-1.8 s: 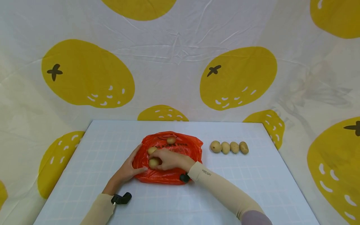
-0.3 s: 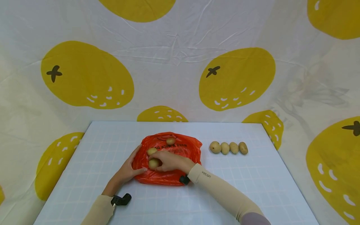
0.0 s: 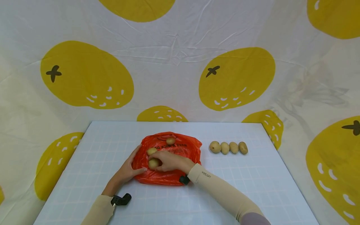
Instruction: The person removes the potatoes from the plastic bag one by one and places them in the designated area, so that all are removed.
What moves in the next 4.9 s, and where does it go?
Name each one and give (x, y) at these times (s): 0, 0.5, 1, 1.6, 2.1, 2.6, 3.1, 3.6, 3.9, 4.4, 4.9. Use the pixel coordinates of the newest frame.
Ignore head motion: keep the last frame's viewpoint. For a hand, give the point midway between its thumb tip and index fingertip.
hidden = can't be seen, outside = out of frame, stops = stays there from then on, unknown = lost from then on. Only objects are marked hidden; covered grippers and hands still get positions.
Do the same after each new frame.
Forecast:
round yellow potato: (154, 164) (154, 164) (153, 164) (154, 164) (153, 163) (154, 163) (154, 157) (158, 150) (163, 146) (178, 144) (193, 144)
right hand: (149, 166) (150, 167) (149, 167) (149, 167) (149, 167) (149, 167) (150, 159) (155, 152) (159, 148) (176, 145) (192, 144)

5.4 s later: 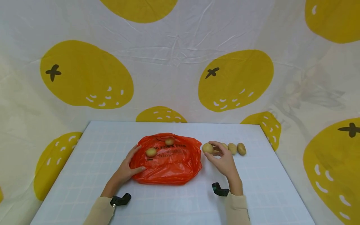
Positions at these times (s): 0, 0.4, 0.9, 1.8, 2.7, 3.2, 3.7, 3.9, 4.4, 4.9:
round yellow potato: (208, 149) (212, 151) (214, 155) (215, 159) stops
right hand: (207, 149) (211, 152) (212, 156) (214, 160) (215, 160) (215, 160) (215, 160) (217, 157) (214, 147) (201, 139)

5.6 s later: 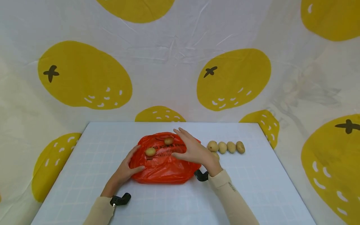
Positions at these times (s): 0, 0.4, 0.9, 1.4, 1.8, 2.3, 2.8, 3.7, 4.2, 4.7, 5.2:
brownish yellow potato: (168, 141) (168, 141) (168, 141) (168, 141) (167, 143) (166, 146) (164, 147) (165, 149) (164, 149) (165, 148) (169, 147)
right hand: (172, 143) (162, 143) (158, 145) (157, 148) (159, 148) (161, 147) (160, 149) (162, 150) (161, 151) (162, 150) (167, 148)

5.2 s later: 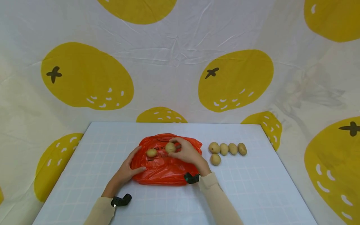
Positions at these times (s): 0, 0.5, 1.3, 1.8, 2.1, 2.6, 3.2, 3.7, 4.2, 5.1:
brownish yellow potato: (170, 148) (177, 150) (189, 148) (195, 148) (199, 149) (202, 149) (207, 150) (211, 152) (217, 156) (224, 157)
right hand: (168, 149) (174, 151) (188, 148) (194, 149) (197, 150) (202, 150) (205, 152) (210, 153) (215, 156) (224, 157)

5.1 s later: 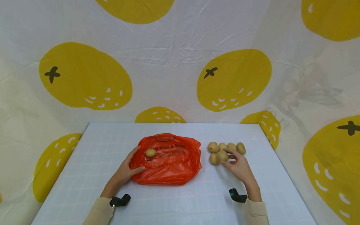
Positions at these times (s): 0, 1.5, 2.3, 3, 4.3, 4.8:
right hand: (222, 157) (224, 160) (225, 160) (227, 156) (198, 144) (173, 150)

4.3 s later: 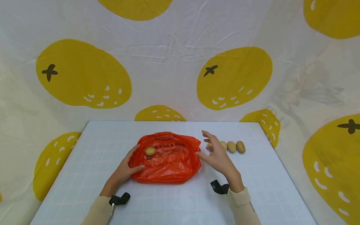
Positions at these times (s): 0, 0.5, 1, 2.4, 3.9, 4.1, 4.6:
small oval yellow potato: (150, 151) (150, 151) (150, 151) (150, 151) (150, 150) (150, 149) (152, 143)
right hand: (198, 143) (173, 149) (153, 154) (147, 149) (148, 152) (148, 150) (151, 144)

